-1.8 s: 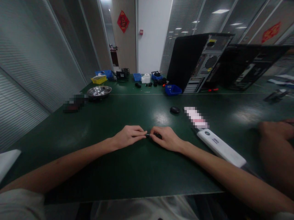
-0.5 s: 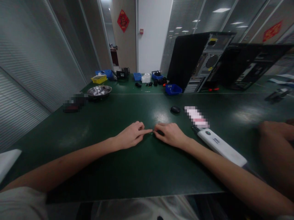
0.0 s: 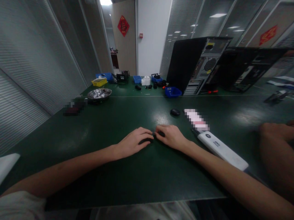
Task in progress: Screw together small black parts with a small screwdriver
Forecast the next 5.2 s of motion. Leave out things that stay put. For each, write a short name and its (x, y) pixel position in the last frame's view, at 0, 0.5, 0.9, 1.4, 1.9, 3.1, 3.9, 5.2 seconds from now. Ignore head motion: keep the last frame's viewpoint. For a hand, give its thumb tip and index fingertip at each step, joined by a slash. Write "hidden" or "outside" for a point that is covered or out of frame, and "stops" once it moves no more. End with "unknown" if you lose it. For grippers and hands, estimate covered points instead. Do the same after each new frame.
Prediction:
small black part: (148, 139) (123, 116) (94, 110) hidden hidden hidden hidden hidden
small black part: hidden hidden hidden hidden hidden hidden (95, 109) (143, 136)
left hand: (150, 144)/(155, 140) (123, 118)/(126, 115) (97, 109)/(98, 107) (93, 108)/(95, 107) (93, 108)/(95, 107) unknown
right hand: (156, 134)/(158, 135) (156, 134)/(158, 135) (156, 134)/(157, 135) (156, 134)/(157, 135) (156, 134)/(157, 135) (156, 135)/(157, 135) (156, 134)/(157, 135) (153, 139)/(153, 139)

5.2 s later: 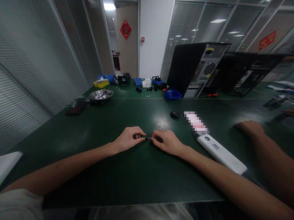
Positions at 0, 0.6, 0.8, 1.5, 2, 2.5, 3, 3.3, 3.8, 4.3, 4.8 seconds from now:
small black part: (143, 137) (146, 139) (146, 139) (146, 138) (145, 138) (146, 138) (97, 109) hidden hidden hidden hidden
left hand: (145, 140)/(147, 137) (145, 141)/(149, 140) (145, 141)/(150, 140) (142, 139)/(152, 135) (145, 140)/(150, 137) (144, 139)/(150, 136) (101, 110)/(102, 108) (99, 109)/(100, 107) (98, 109)/(99, 108) stops
right hand: (153, 140)/(153, 141) (152, 140)/(152, 141) (152, 140)/(152, 141) (154, 137)/(154, 137) (155, 135)/(157, 136) stops

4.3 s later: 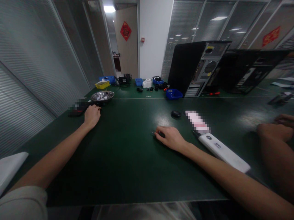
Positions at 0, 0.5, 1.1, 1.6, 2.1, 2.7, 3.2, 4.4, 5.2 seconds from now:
small screwdriver: (160, 133) (160, 133) (160, 133) (160, 133) (159, 134) (157, 137) (157, 137) (157, 138) (158, 136)
small black part: hidden hidden hidden (114, 112) (144, 135) (144, 135) (144, 136) (146, 138) (147, 137)
left hand: (100, 110)/(102, 109) (100, 110)/(100, 110) (100, 109)/(99, 110) (114, 112)/(115, 112) (144, 136)/(145, 136) (134, 131)/(145, 129) (145, 139)/(150, 136) (145, 141)/(150, 139) (144, 139)/(152, 135)
right hand: (156, 134)/(157, 135) (156, 135)/(157, 135) (156, 135)/(157, 135) (156, 135)/(157, 135) (156, 136)/(157, 136) (154, 138)/(154, 139) (154, 138)/(154, 139) (153, 140)/(153, 141) (154, 137)/(154, 137)

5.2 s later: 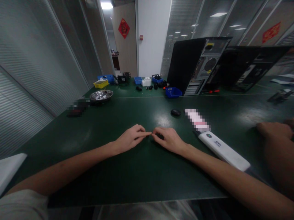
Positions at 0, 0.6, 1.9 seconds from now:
small black part: (147, 136) (146, 134) (97, 109)
left hand: (143, 138)/(152, 134) (145, 137)/(152, 132) (100, 109)/(101, 108)

